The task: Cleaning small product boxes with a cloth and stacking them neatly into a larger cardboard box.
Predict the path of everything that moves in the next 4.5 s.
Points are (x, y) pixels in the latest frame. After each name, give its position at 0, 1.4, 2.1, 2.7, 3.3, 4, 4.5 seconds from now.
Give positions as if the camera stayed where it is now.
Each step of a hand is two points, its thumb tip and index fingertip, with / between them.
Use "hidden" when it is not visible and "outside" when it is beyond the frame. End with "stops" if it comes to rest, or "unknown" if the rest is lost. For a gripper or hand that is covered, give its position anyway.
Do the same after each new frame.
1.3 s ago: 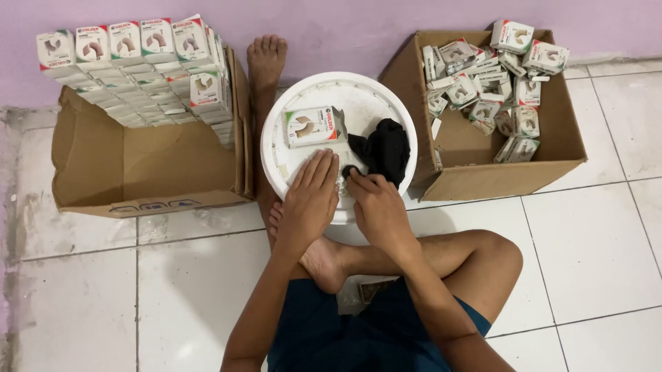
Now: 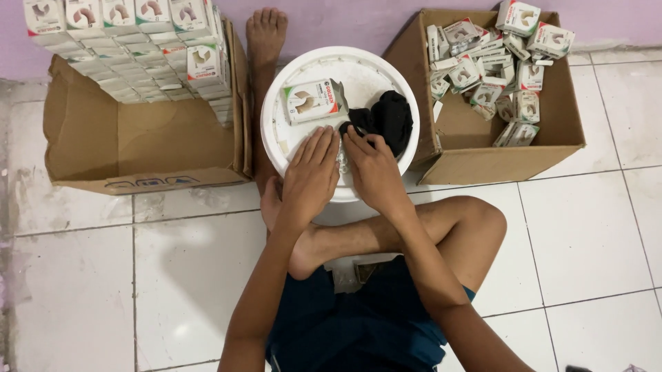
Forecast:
right hand: (353, 156)/(343, 135) (349, 166)/(335, 147) (352, 156)/(339, 140) (357, 163)/(341, 145) (363, 183)/(346, 165) (361, 178)/(348, 162) (356, 162)/(342, 153)

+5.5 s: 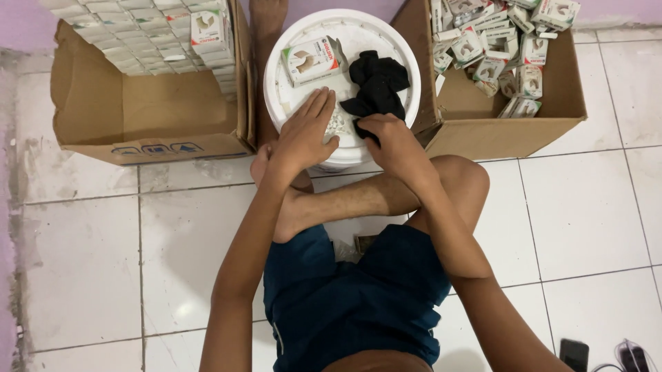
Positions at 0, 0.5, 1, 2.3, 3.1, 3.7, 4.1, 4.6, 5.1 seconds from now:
black cloth: (376, 91) (380, 72) (375, 75) (374, 60) (375, 64) (371, 51) (374, 60) stops
clear plastic bag of small white clips: (335, 124) (329, 103) (331, 93) (335, 99) stops
small white product box with open flap: (312, 59) (312, 59) (309, 51) (311, 45) stops
left hand: (337, 138)/(333, 95) (324, 92)/(328, 85) (334, 91)/(333, 75) (332, 101)/(335, 81) stops
right hand: (368, 135)/(356, 125) (388, 94)/(377, 80) (362, 114)/(350, 102) (342, 95)/(339, 78) (347, 109)/(346, 88) (361, 87)/(347, 68) (353, 106)/(341, 82) stops

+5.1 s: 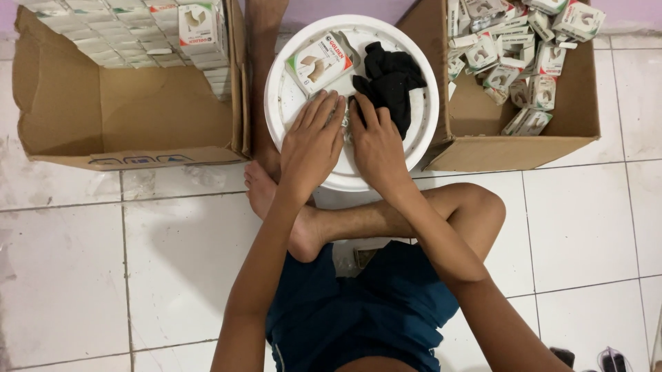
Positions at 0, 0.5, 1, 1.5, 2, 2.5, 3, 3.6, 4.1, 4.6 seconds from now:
black cloth: (390, 83) (390, 80) (389, 85) (389, 86) (389, 85) (389, 86) (390, 86) (388, 85) (389, 98) (385, 85)
clear plastic bag of small white clips: (345, 124) (346, 124) (346, 127) (347, 125) (348, 124) (347, 125) (348, 124) (347, 127) (344, 127) (332, 122)
left hand: (343, 125)/(344, 98) (342, 126)/(344, 99) (343, 125)/(344, 98) (343, 126)/(345, 98) (342, 125)/(343, 99) (344, 126)/(343, 98) (345, 126)/(344, 98) (343, 127)/(346, 99) (337, 124)/(341, 90) (326, 123)/(328, 105)
right hand: (358, 130)/(353, 103) (357, 123)/(349, 100) (359, 133)/(352, 112) (363, 134)/(351, 116) (365, 130)/(351, 113) (365, 134)/(353, 119) (363, 135)/(352, 120) (366, 128)/(353, 109) (380, 151)/(364, 131) (346, 130)/(335, 102)

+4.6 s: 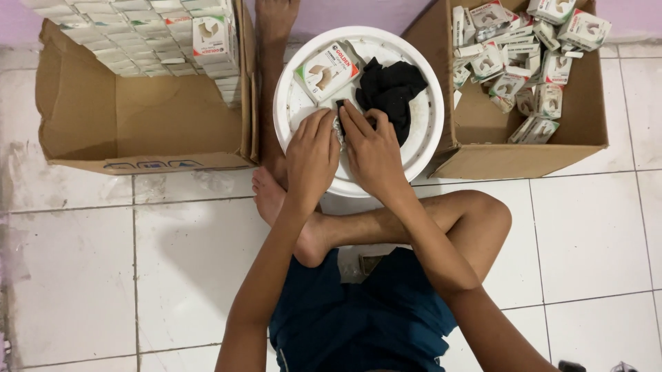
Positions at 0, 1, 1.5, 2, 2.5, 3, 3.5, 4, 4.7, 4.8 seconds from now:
black cloth: (391, 94) (392, 95) (392, 94) (391, 103) (392, 111) (391, 104) stops
left hand: (334, 130)/(335, 113) (335, 131)/(335, 119) (337, 131)/(334, 119) (337, 132)/(335, 123) (340, 131)/(332, 123) (331, 132)/(331, 108) (334, 135)/(335, 121) (338, 136)/(335, 126) (342, 143)/(337, 123) (333, 136)/(332, 116)
right hand: (353, 138)/(343, 110) (357, 141)/(355, 114) (353, 130)/(351, 107) (350, 150)/(349, 128) (372, 170)/(358, 147) (348, 146)/(335, 123) (356, 141)/(339, 124) (352, 133)/(339, 119) (358, 140)/(346, 125) (367, 138)/(355, 121)

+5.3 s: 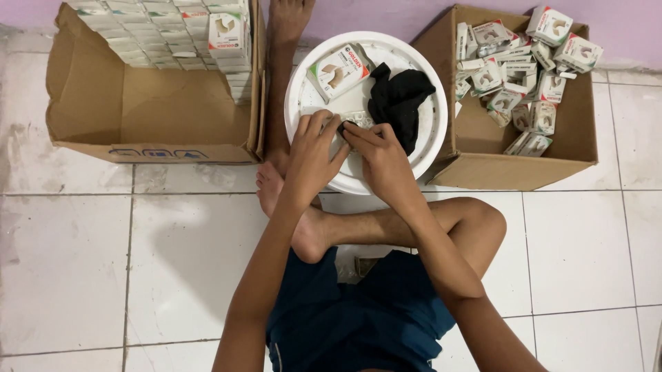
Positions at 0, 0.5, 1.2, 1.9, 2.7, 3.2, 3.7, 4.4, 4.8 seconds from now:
clear plastic bag of small white clips: (351, 127) (349, 128) (360, 134) (357, 139) (357, 137) (357, 135) (359, 142) stops
left hand: (348, 144)/(340, 118) (339, 147)/(336, 118) (353, 140)/(346, 112) (343, 115)/(352, 99) (339, 146)/(349, 94) (351, 142)/(354, 100) (356, 143)/(361, 110) stops
right hand: (362, 145)/(345, 133) (352, 144)/(339, 129) (386, 140)/(375, 117) (382, 145)/(368, 120) (358, 147)/(350, 122) (357, 141)/(360, 117) (359, 140)/(362, 118) (374, 142)/(368, 117) (372, 145)/(364, 121)

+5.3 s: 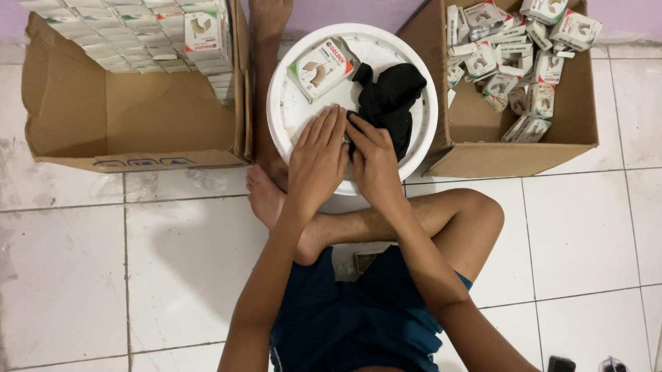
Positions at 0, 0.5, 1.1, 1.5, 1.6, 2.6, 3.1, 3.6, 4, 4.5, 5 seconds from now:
clear plastic bag of small white clips: (346, 141) (348, 141) (347, 142) (348, 143) (348, 142) (346, 141) (346, 135) (345, 136) (345, 138) (333, 131) (326, 142)
left hand: (345, 142)/(344, 110) (344, 142)/(344, 109) (342, 141)/(343, 109) (344, 141)/(344, 109) (343, 141)/(344, 109) (345, 142)/(344, 106) (347, 145)/(340, 113) (352, 152)/(339, 116) (343, 147)/(338, 114) (341, 146)/(341, 111) (325, 144)/(317, 108)
right hand: (359, 145)/(345, 117) (360, 143)/(345, 115) (359, 143)/(345, 115) (359, 141)/(347, 114) (358, 142)/(345, 116) (366, 144)/(354, 120) (365, 159)/(353, 139) (366, 160)/(353, 142) (359, 148)/(347, 125) (366, 154)/(352, 135) (329, 157)/(325, 129)

